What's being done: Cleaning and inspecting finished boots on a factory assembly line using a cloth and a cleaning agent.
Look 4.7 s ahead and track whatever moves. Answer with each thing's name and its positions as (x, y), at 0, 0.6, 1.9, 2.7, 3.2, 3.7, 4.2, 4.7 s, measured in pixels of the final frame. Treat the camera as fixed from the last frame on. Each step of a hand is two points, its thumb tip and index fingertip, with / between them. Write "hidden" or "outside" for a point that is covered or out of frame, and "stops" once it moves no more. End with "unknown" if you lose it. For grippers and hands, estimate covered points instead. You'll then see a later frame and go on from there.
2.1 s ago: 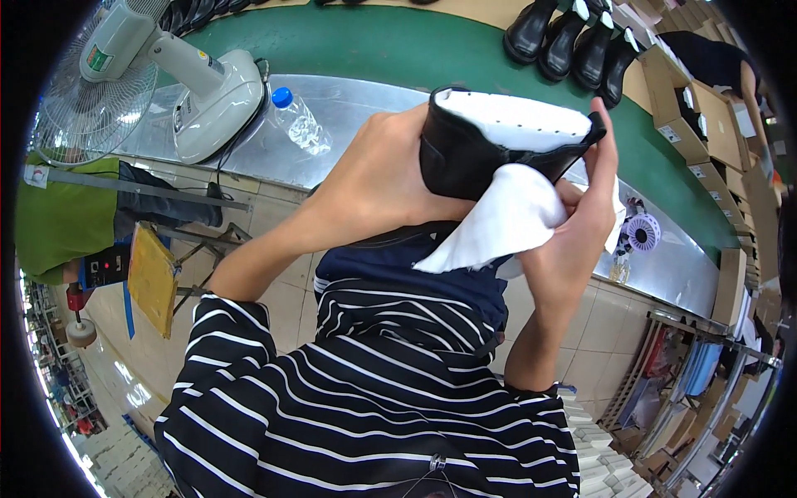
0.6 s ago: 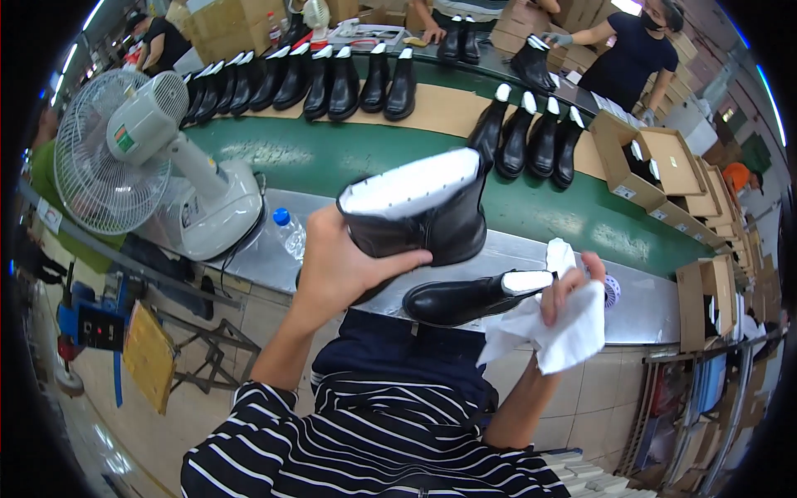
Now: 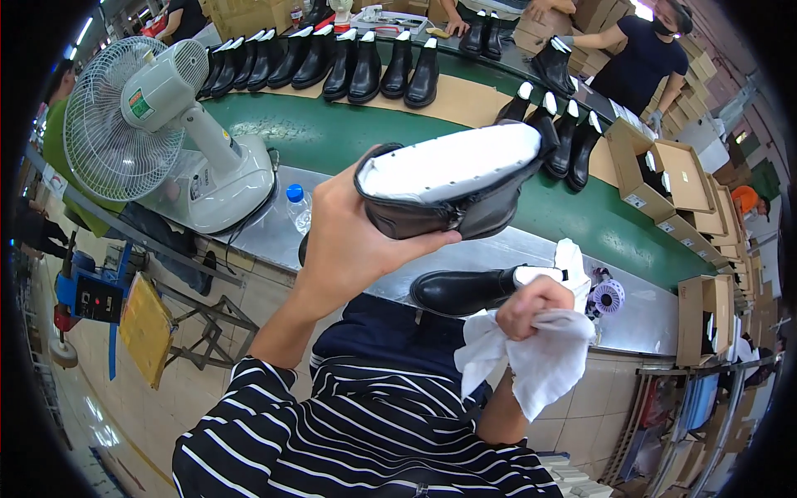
white cleaning cloth: (536, 355) (463, 318) (473, 313) (534, 319) (558, 321) (537, 366) (523, 325) (525, 293)
black ankle boot: (442, 199) (430, 212) (461, 232) (417, 226) (451, 233) (452, 244) (451, 241) (448, 226)
black ankle boot: (471, 290) (471, 290) (471, 290) (471, 290) (471, 290) (471, 290) (471, 290) (505, 254)
left hand: (455, 239)/(421, 173) (425, 229)/(451, 185) (465, 260)/(460, 202) (465, 228)/(447, 180) (482, 244)/(477, 197) (479, 305)/(500, 275) (493, 310)/(496, 264) (494, 261)/(474, 234)
right hand: (566, 320)/(521, 301) (470, 275)/(469, 252) (466, 292)/(470, 261) (520, 302)/(517, 282) (544, 338)/(554, 321) (573, 339)/(559, 338) (550, 301)/(536, 305) (552, 264)/(534, 270)

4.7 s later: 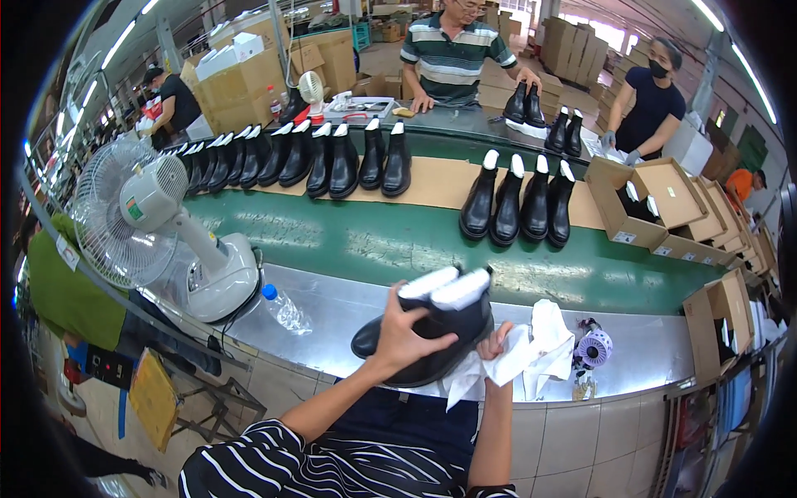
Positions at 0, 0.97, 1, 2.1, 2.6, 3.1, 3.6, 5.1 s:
white cleaning cloth: (496, 362) (462, 300) (463, 299) (467, 300) (466, 301) (464, 305) (467, 300) (470, 299)
black ankle boot: (401, 311) (421, 177) (422, 177) (439, 186) (439, 186) (439, 186) (441, 182) (436, 189)
black ankle boot: (446, 334) (456, 180) (456, 181) (477, 176) (477, 176) (477, 176) (477, 176) (468, 188)
black ankle boot: (478, 199) (478, 199) (478, 199) (480, 204) (482, 190) (479, 181) (427, 106) (427, 106)
black ankle boot: (507, 204) (507, 204) (507, 204) (508, 206) (509, 184) (506, 182) (458, 107) (458, 107)
left hand: (453, 338)/(432, 315) (455, 171)/(431, 162) (454, 173)/(431, 164) (517, 184)/(501, 181) (509, 156)/(493, 162) (515, 161)/(501, 161) (457, 169)/(442, 150) (473, 161)/(471, 156)
right hand: (520, 329)/(503, 339) (459, 267)/(453, 273) (458, 267)/(452, 273) (460, 270)/(456, 275) (461, 266)/(454, 274) (459, 271)/(456, 279) (464, 269)/(459, 275) (468, 267)/(458, 276)

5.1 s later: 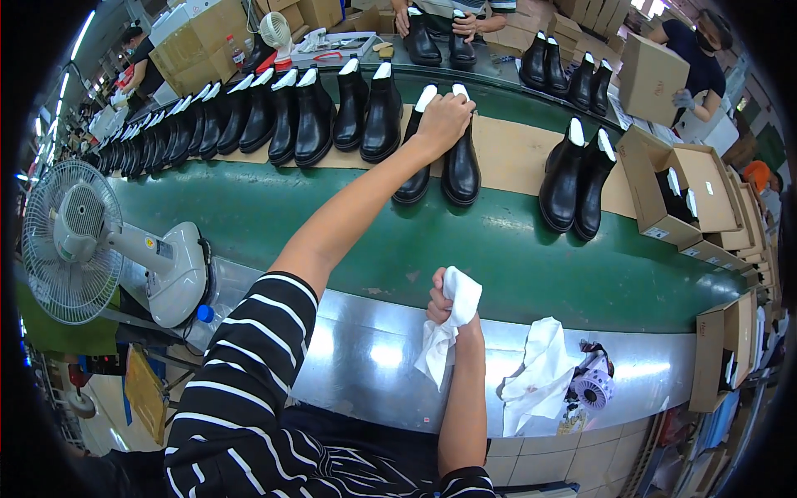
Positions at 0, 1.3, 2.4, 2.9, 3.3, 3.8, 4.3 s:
white cleaning cloth: (450, 317) (449, 319) (464, 347) (458, 440) outside (322, 482) (326, 493)
black ankle boot: (350, 108) (350, 108) (283, 326) (292, 330) stops
black ankle boot: (381, 117) (381, 117) (316, 376) (319, 367) (297, 442) (305, 446) (313, 457)
left hand: (470, 117)/(468, 110) (395, 98)/(364, 86) (327, 365)/(313, 326) (323, 370)/(302, 347) (259, 445)/(254, 403) (273, 455)/(271, 415) (277, 468)/(275, 431)
right hand: (451, 274)/(437, 284) (453, 277)/(438, 288) (481, 305)/(457, 315) (492, 412)/(476, 425) (344, 481)/(346, 443) (306, 465)/(300, 427) (311, 473)/(312, 432)

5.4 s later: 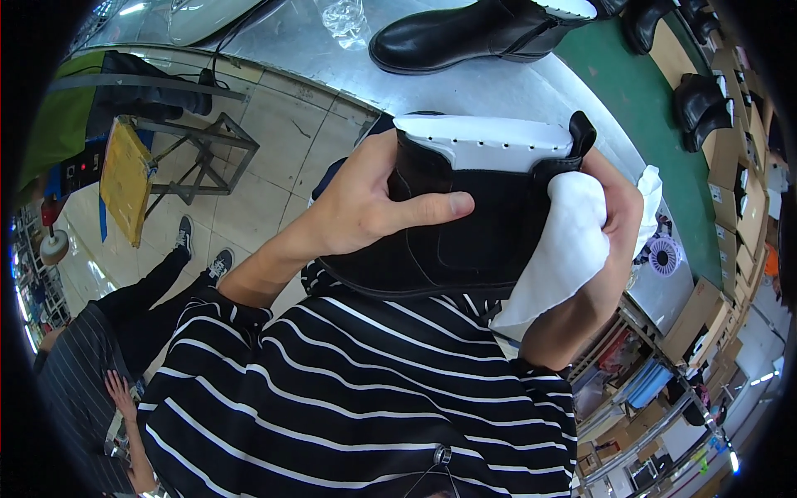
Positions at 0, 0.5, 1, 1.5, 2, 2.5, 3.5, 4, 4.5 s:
white cleaning cloth: (563, 247) (566, 247) (561, 247) (507, 404) (509, 379) (497, 295) (533, 270) (558, 315) (494, 293)
black ankle boot: (461, 218) (464, 217) (464, 209) (412, 242) (294, 400) (343, 317) (451, 440) outside outside
left hand: (470, 208)/(459, 143) (475, 213)/(465, 142) (474, 197)/(467, 135) (260, 172)/(388, 110) (353, 24)/(530, 247) (436, 93)/(500, 172) (453, 104)/(523, 167) (603, 165)/(539, 116) (538, 135)/(523, 147)
right hand: (540, 213)/(552, 152) (546, 203)/(552, 153) (555, 197)/(560, 136) (474, 376)/(446, 255) (443, 352)/(504, 88) (491, 250)/(498, 141) (521, 228)/(533, 128) (528, 262)/(517, 207) (483, 285)/(474, 233)

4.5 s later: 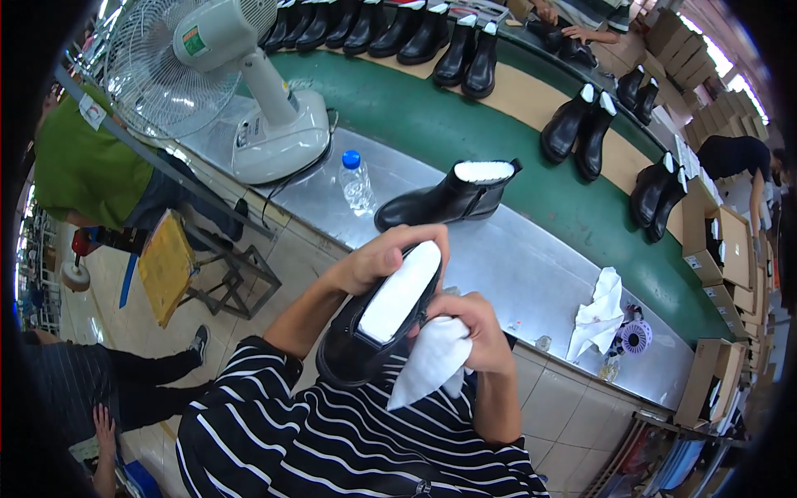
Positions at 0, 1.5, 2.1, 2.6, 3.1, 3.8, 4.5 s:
white cleaning cloth: (432, 359) (571, 365) (586, 391) (538, 357) (564, 381) (531, 376) (524, 362)
black ankle boot: (448, 199) (448, 199) (448, 199) (462, 192) (464, 266) (433, 204) (436, 200)
black ankle boot: (377, 317) (508, 269) (542, 263) (573, 268) stops
left hand: (400, 262)/(440, 275) (523, 246)/(499, 219) (549, 258)/(529, 231) (482, 201)/(463, 165) (452, 287)/(465, 261) (425, 313)/(449, 332) (429, 300)/(451, 314)
right hand: (424, 353)/(417, 324) (595, 347)/(596, 330) (633, 387)/(601, 357) (574, 327)/(547, 300) (561, 339)/(531, 331) (511, 363)/(502, 350) (497, 351)/(502, 349)

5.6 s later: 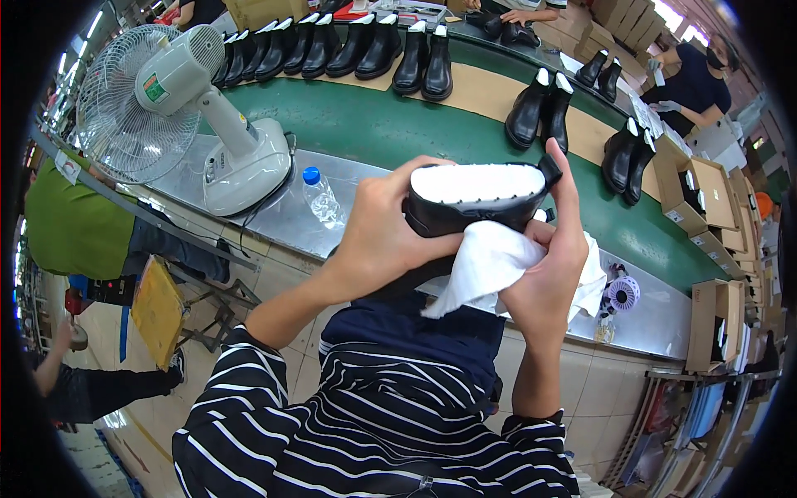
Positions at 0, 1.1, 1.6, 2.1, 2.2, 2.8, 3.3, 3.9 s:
white cleaning cloth: (483, 264) (471, 264) (465, 268) (481, 292) (469, 292) (435, 270) (440, 272) (555, 332)
black ankle boot: (467, 212) (458, 213) (454, 215) (424, 200) (423, 198) (414, 198) (415, 206) (416, 165)
left hand: (471, 237)/(455, 174) (460, 238)/(449, 180) (456, 236)/(447, 182) (444, 225)/(427, 146) (445, 227)/(432, 146) (425, 225)/(416, 151) (432, 229)/(425, 161) (436, 161)/(419, 134)
right hand: (488, 237)/(557, 151) (481, 234)/(533, 158) (475, 232)/(525, 156) (469, 250)/(466, 215) (456, 240)/(455, 220) (439, 245)/(443, 223) (442, 247)/(447, 224) (601, 300)/(602, 280)

